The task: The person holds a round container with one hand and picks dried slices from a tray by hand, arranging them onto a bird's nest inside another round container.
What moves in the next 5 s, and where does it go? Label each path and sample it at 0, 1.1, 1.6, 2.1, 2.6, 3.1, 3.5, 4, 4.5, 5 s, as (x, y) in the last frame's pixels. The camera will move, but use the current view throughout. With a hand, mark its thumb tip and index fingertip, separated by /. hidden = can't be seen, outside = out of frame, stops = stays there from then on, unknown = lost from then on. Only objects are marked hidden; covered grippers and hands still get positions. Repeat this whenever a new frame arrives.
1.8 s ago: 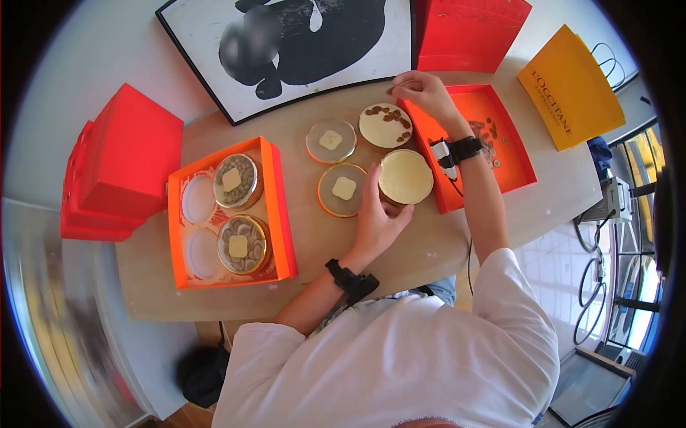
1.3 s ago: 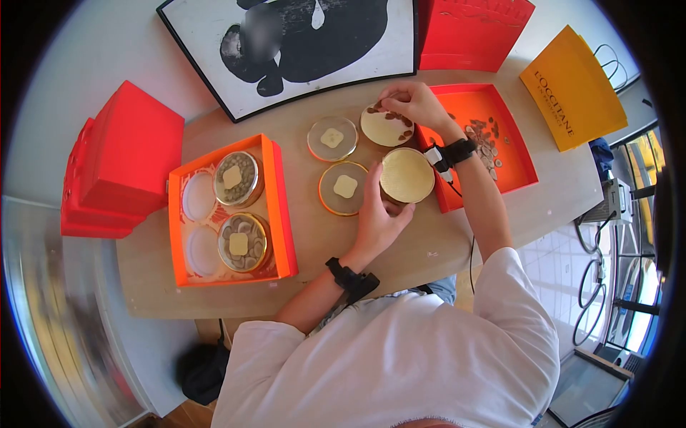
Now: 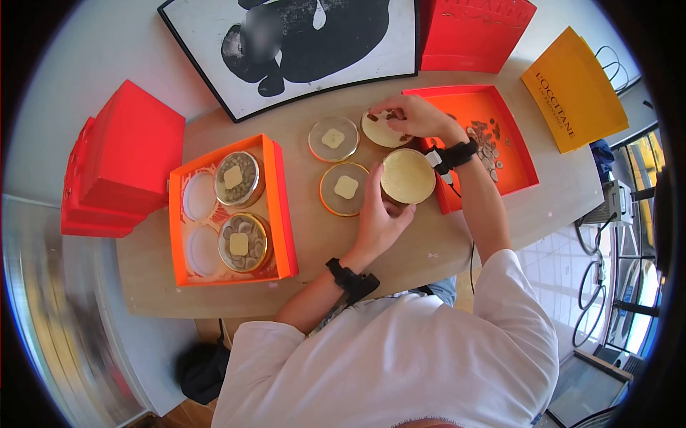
reddish-brown dried slice: (451, 117) (451, 117) (451, 117) (451, 117) (444, 117) (384, 109) (379, 114) stops
right hand: (395, 123)/(375, 115) (398, 125)/(377, 121) (400, 103)/(387, 95) (452, 115)/(453, 103) (444, 114)/(449, 109) (390, 111)/(387, 107) (386, 116)/(386, 109) (386, 116)/(386, 112) (442, 68)/(421, 60) outside

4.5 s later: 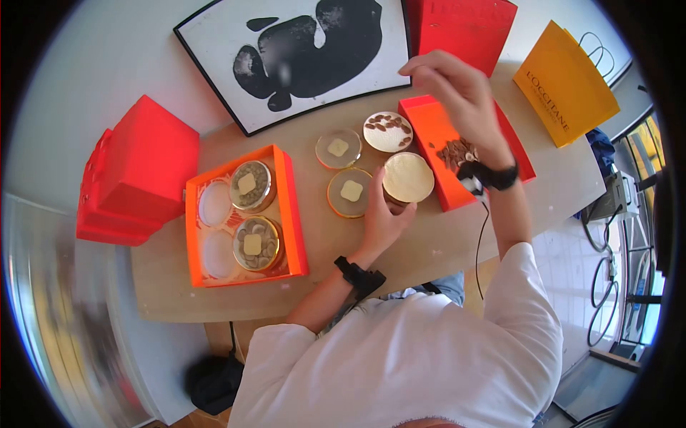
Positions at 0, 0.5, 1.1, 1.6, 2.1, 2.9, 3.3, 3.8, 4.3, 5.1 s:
reddish-brown dried slice: hidden hidden hidden hidden hidden hidden (450, 138) (440, 112) (391, 124) (388, 130)
right hand: (420, 72)/(403, 68) (573, 396)/(558, 393) (574, 405)/(566, 403) (574, 390)/(568, 379) (538, 285)/(526, 270) (449, 145)/(452, 132) (452, 144)/(450, 138) (440, 117)/(440, 111) (400, 127)/(398, 120) (398, 115)/(396, 107)

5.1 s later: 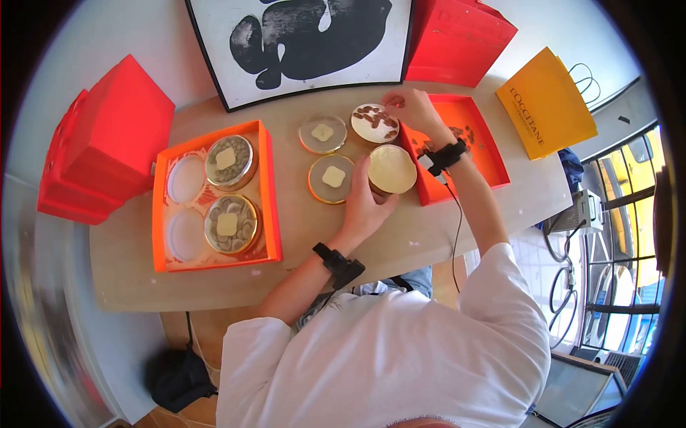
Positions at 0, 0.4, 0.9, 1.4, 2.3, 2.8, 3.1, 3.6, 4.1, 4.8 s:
right hand: (388, 108)/(388, 101) (399, 121)/(392, 118) (401, 127)/(388, 122) (394, 130)/(379, 125) (380, 120)/(381, 119) (424, 130)/(423, 137) (473, 124)/(473, 132) (454, 150)/(457, 166) (442, 157)/(445, 169) (431, 162)/(436, 169)

